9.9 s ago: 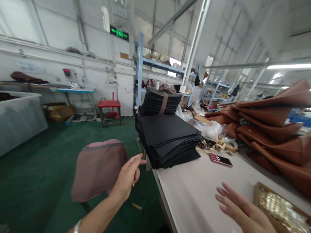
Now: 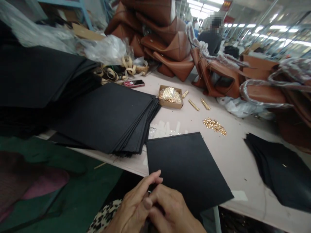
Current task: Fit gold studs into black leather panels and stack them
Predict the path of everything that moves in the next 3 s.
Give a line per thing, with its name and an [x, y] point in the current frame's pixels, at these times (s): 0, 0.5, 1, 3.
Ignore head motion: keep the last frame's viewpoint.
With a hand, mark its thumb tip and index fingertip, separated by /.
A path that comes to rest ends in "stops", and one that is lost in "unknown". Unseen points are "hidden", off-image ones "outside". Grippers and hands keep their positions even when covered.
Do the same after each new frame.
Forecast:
black leather panel: [187, 170] [182, 175] [182, 175] [178, 155]
small gold stud: hidden [180, 172] [178, 168] [179, 156]
left hand: [150, 195]/[157, 175] [158, 185]/[158, 181] [172, 172]/[169, 182] [167, 182]/[179, 162]
right hand: [149, 207]/[149, 212] [182, 172]/[179, 167] [178, 169]/[179, 168] [218, 130]/[215, 132]

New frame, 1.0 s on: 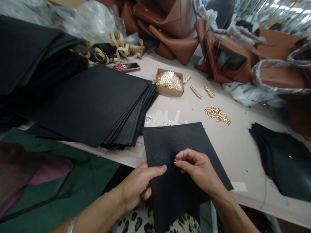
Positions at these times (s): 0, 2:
black leather panel: [180, 168] [172, 148]
small gold stud: [175, 161] [177, 148]
left hand: [168, 166]/[165, 175] [164, 174]/[177, 154]
right hand: [175, 162]/[176, 161] [221, 120]/[218, 122]

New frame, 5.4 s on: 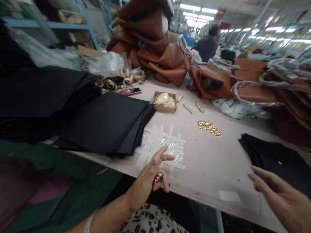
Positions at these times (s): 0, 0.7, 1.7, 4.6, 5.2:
black leather panel: hidden hidden [110, 150] [175, 162] [174, 160]
small gold oval plate: hidden hidden hidden [221, 132] [178, 157]
left hand: [156, 156]/[168, 146] [119, 167]/[143, 150] [87, 159]/[99, 156] [159, 187]/[176, 170] [172, 186]/[177, 169]
right hand: [254, 176]/[254, 168] [128, 186]/[120, 190] [128, 154]/[125, 160] [223, 134]/[223, 135] [182, 159]/[179, 159]

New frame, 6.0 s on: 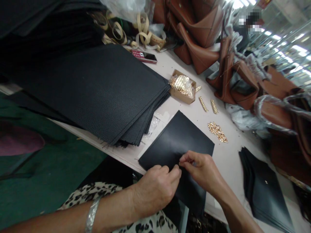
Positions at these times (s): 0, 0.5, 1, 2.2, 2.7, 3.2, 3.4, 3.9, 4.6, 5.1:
black leather panel: [179, 159] [176, 155] [176, 154] [218, 182] [309, 206] [297, 201] [297, 201] hidden hidden hidden
small gold oval plate: [180, 164] [178, 163] [177, 161] [218, 186] [298, 195] [298, 200] [298, 200] hidden hidden hidden
right hand: [184, 162]/[181, 164] [184, 164]/[183, 167] [182, 163]/[183, 163] [215, 174]/[213, 156] outside [249, 192]/[249, 184] [204, 198]/[201, 187] [146, 195]/[138, 198] [100, 186]/[97, 191] [69, 181]/[73, 183]

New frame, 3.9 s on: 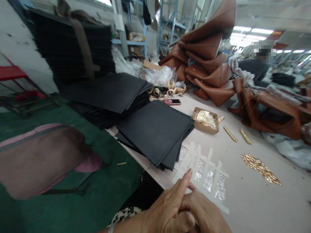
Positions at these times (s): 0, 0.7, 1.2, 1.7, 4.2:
left hand: [191, 220]/[188, 170] [150, 196]/[158, 164] [126, 175]/[145, 157] [124, 166]/[141, 156] unknown
right hand: [183, 212]/[177, 213] [148, 198]/[146, 202] [136, 186]/[135, 190] [132, 180]/[128, 189] unknown

